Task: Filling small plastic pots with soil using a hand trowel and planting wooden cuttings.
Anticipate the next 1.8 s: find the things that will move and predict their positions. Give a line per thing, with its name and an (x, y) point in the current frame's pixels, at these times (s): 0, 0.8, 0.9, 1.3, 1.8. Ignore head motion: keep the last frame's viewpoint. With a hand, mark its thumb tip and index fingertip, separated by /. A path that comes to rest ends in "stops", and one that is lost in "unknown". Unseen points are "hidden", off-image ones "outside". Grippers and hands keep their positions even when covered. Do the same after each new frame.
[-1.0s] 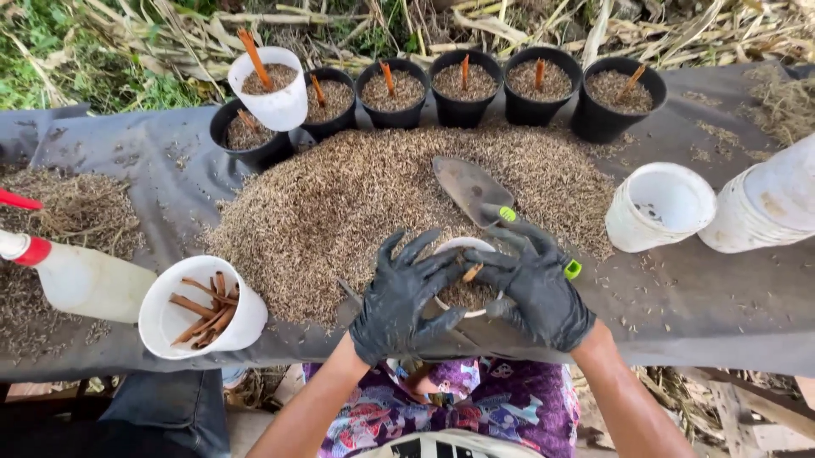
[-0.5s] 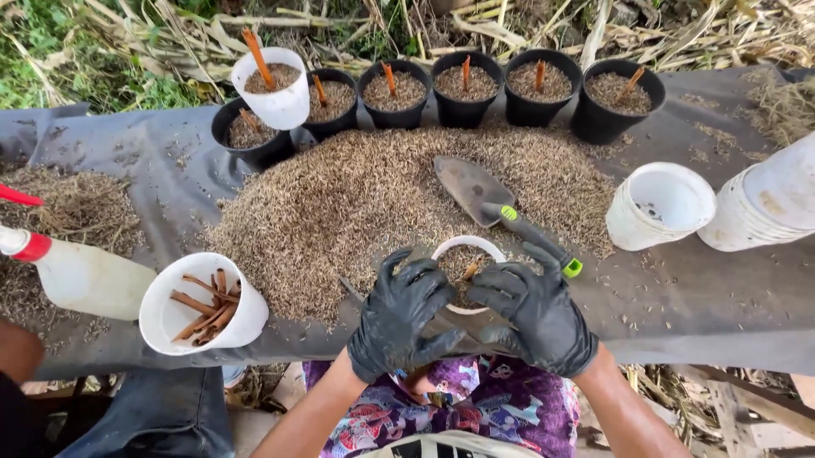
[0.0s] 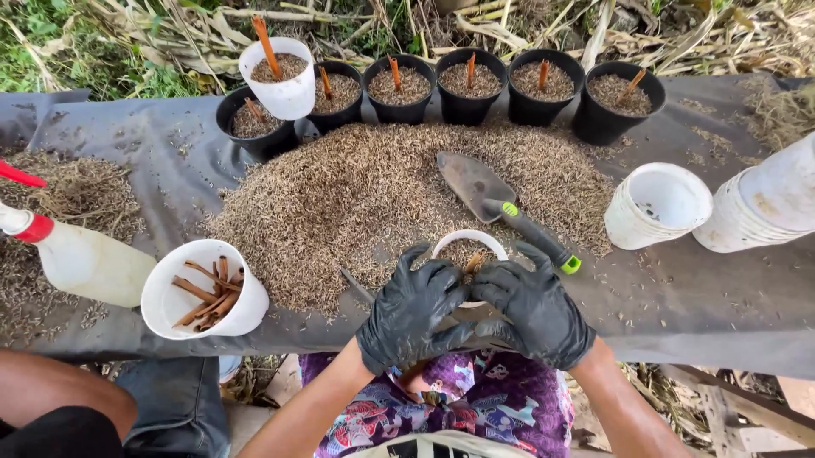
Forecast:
left hand: (470, 337)/(466, 308) (482, 331)/(474, 291) (481, 332)/(472, 294) (473, 334)/(470, 288) (398, 329)/(411, 256)
right hand: (476, 333)/(481, 294) (473, 323)/(474, 274) (470, 325)/(470, 272) (515, 299)/(513, 226) (481, 339)/(481, 293)

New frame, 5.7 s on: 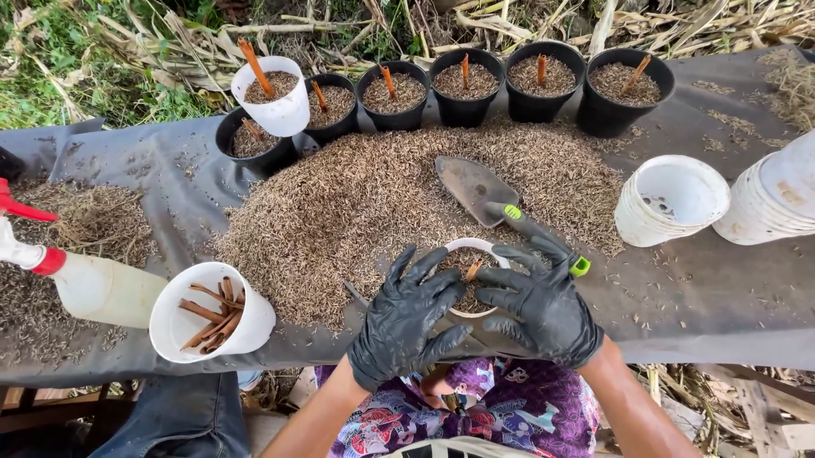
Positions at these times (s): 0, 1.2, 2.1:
left hand: (420, 314)/(418, 248) (404, 266)/(438, 265) (456, 309)/(448, 258)
right hand: (476, 329)/(475, 303) (468, 328)/(475, 274) (504, 298)/(481, 274)

